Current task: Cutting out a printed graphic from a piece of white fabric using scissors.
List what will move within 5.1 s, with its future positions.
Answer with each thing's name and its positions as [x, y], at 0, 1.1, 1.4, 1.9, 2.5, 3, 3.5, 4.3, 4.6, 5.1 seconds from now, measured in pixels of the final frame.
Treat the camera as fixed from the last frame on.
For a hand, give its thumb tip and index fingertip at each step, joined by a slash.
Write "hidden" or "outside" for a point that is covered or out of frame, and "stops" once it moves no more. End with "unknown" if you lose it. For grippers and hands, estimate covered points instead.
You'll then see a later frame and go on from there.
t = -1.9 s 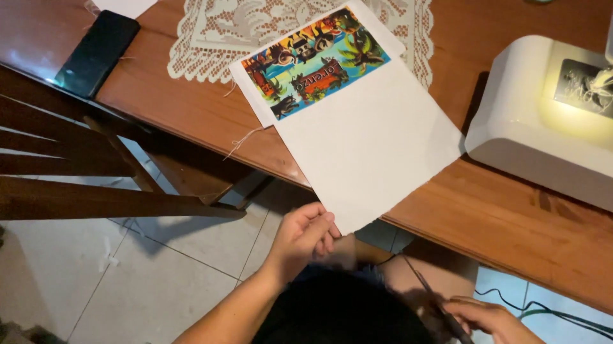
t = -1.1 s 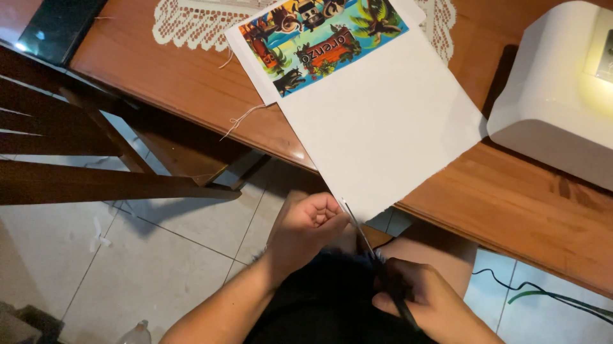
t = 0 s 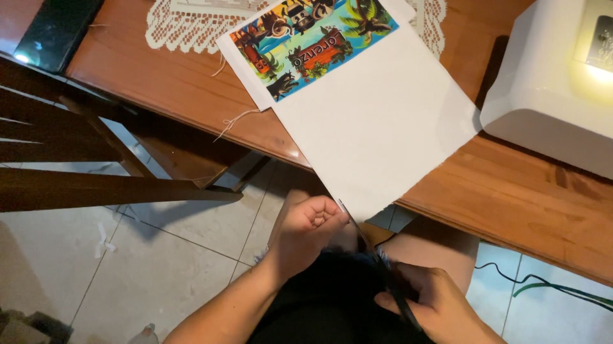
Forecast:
white fabric with printed graphic: [350, 99] [354, 109] [354, 109] [357, 116] [359, 125] [361, 132] [362, 137] [365, 143] [365, 145] [368, 149]
left hand: [347, 216]/[340, 227] [352, 230]/[348, 237] [353, 231]/[349, 239] [357, 238]/[350, 248] [359, 248]/[351, 258] [361, 255]/[349, 262] [359, 259]/[360, 258] [361, 264]/[349, 267] [360, 266]/[353, 270] [360, 272]/[356, 276]
right hand: [377, 296]/[400, 301] [379, 298]/[393, 300] [378, 300]/[394, 301] [378, 299]/[398, 301] [375, 298]/[402, 300] [375, 299]/[404, 301] [376, 298]/[407, 298] [375, 300]/[414, 297] [375, 298]/[410, 296] [372, 299]/[404, 294]

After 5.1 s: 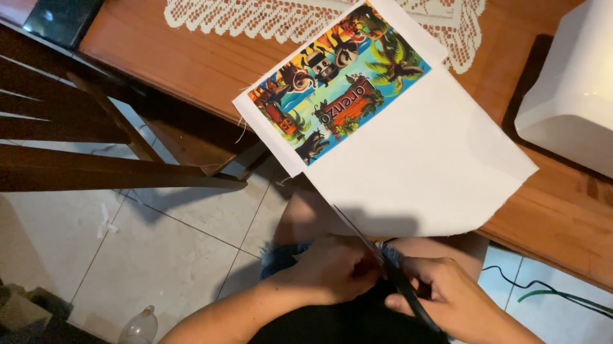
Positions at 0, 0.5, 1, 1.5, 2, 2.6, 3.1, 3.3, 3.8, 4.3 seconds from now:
white fabric with printed graphic: [390, 147] [391, 150] [393, 153] [394, 156] [391, 158] [390, 154] [391, 157] [392, 157] [394, 162] [391, 172]
black-handled scissors: [389, 266] [386, 264] [384, 262] [383, 261] [380, 261] [374, 251] [373, 251] [371, 253] [369, 255] [359, 255]
left hand: [375, 273]/[370, 277] [376, 273]/[372, 279] [379, 277]/[371, 274] [384, 278]/[375, 271] [337, 235]/[331, 240] [341, 230]/[328, 241] [342, 236]/[333, 245] [345, 239]/[336, 246] [348, 246]/[338, 253] [341, 253]/[342, 251]
right hand: [385, 300]/[418, 298] [381, 298]/[409, 294] [380, 297]/[415, 291] [380, 297]/[416, 288] [379, 296]/[416, 292] [374, 287]/[412, 280] [374, 286]/[410, 280] [371, 287]/[407, 279] [368, 290]/[405, 282] [356, 292]/[395, 283]

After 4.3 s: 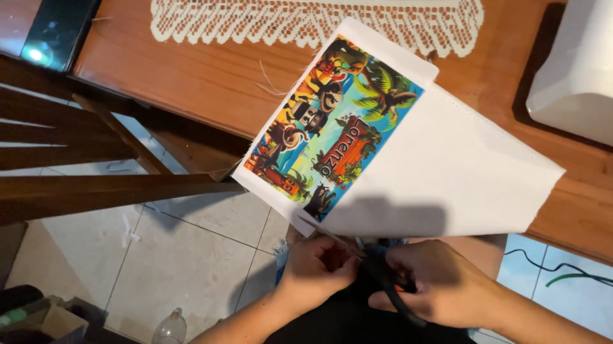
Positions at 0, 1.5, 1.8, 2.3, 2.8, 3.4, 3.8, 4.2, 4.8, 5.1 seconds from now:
white fabric with printed graphic: [398, 174] [402, 171] [403, 170] [408, 173] [411, 174] stops
black-handled scissors: [372, 263] [363, 262] [364, 263] [364, 262] [360, 261] [357, 260] [357, 258] [350, 254] stops
left hand: [353, 260]/[354, 258] [312, 233]/[312, 221] [315, 232]/[314, 215] [322, 235]/[323, 220] [324, 236]/[326, 220] [310, 233]/[311, 219] [311, 234]/[313, 220] [312, 235]/[316, 222] [293, 228]/[292, 211] [296, 229]/[297, 214]
right hand: [371, 301]/[409, 289] [363, 298]/[397, 290] [366, 296]/[400, 293] [366, 297]/[400, 291] [364, 297]/[394, 288] [362, 298]/[395, 288] [358, 294]/[394, 287] [354, 299]/[385, 285] stops

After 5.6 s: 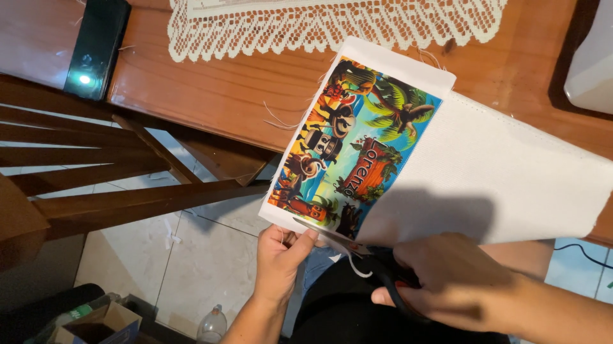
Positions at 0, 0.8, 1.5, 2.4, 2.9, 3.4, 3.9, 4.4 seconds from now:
black-handled scissors: [374, 256] [360, 251] [364, 251] stops
left hand: [317, 232]/[316, 214] [320, 233]/[320, 214] [303, 230]/[305, 213] [309, 233]/[312, 217] [311, 237]/[315, 225] [295, 231]/[303, 217] stops
right hand: [375, 298]/[415, 287] [365, 295]/[400, 279] [369, 290]/[404, 275] [365, 288]/[406, 272] [363, 289]/[399, 269] [369, 284]/[401, 266] [366, 288]/[399, 267] [369, 283]/[401, 265]

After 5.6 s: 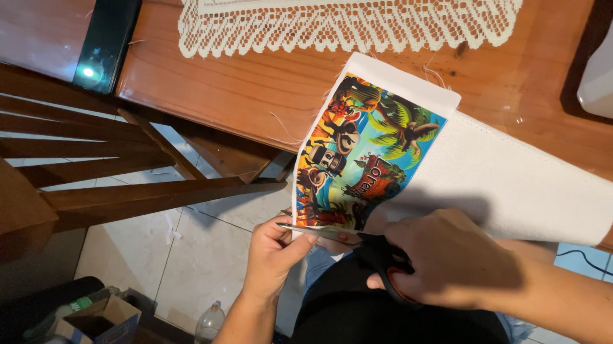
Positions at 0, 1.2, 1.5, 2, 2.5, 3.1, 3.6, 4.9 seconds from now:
white fabric with printed graphic: [447, 186] [448, 189] [449, 191] [451, 197] [449, 193] [437, 180] [433, 159] [406, 80]
black-handled scissors: [366, 244] [366, 242] [366, 242] [364, 241] [366, 234] [368, 232] [429, 197] [456, 292]
left hand: [315, 235]/[317, 223] [315, 230]/[315, 227] [318, 232]/[318, 233] [325, 228]/[323, 230] [327, 218]/[326, 214] [282, 208]/[284, 193] [368, 201]/[370, 147] [339, 202]/[349, 215]
right hand: [377, 280]/[401, 259] [374, 285]/[395, 255] [374, 286]/[393, 252] [371, 285]/[380, 247] [370, 275]/[403, 254] [379, 274]/[414, 253] [428, 234]/[451, 200] [447, 322]/[455, 307]

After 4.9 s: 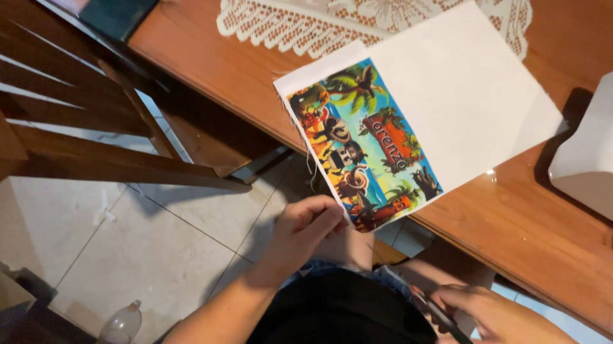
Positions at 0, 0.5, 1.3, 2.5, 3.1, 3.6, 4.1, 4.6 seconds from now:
white fabric with printed graphic: [420, 119] [418, 121] [421, 120] [426, 132] [427, 135] [424, 137] [421, 141] [418, 140]
black-handled scissors: [436, 312] [384, 280] [378, 273] [368, 265] [368, 263] [369, 261] [363, 263] [365, 266]
left hand: [342, 212]/[347, 226] [348, 221]/[343, 227] [343, 223]/[337, 232] [343, 226]/[335, 236] [345, 228]/[330, 237] [348, 237]/[333, 244] [337, 243]/[336, 247] [340, 249]/[335, 252]
right hand: [432, 337]/[428, 328] [374, 305]/[387, 298] [364, 299]/[396, 298] [360, 297]/[401, 297] [358, 295]/[399, 292] [357, 297]/[398, 288] [349, 299]/[392, 288] [355, 296]/[396, 289]

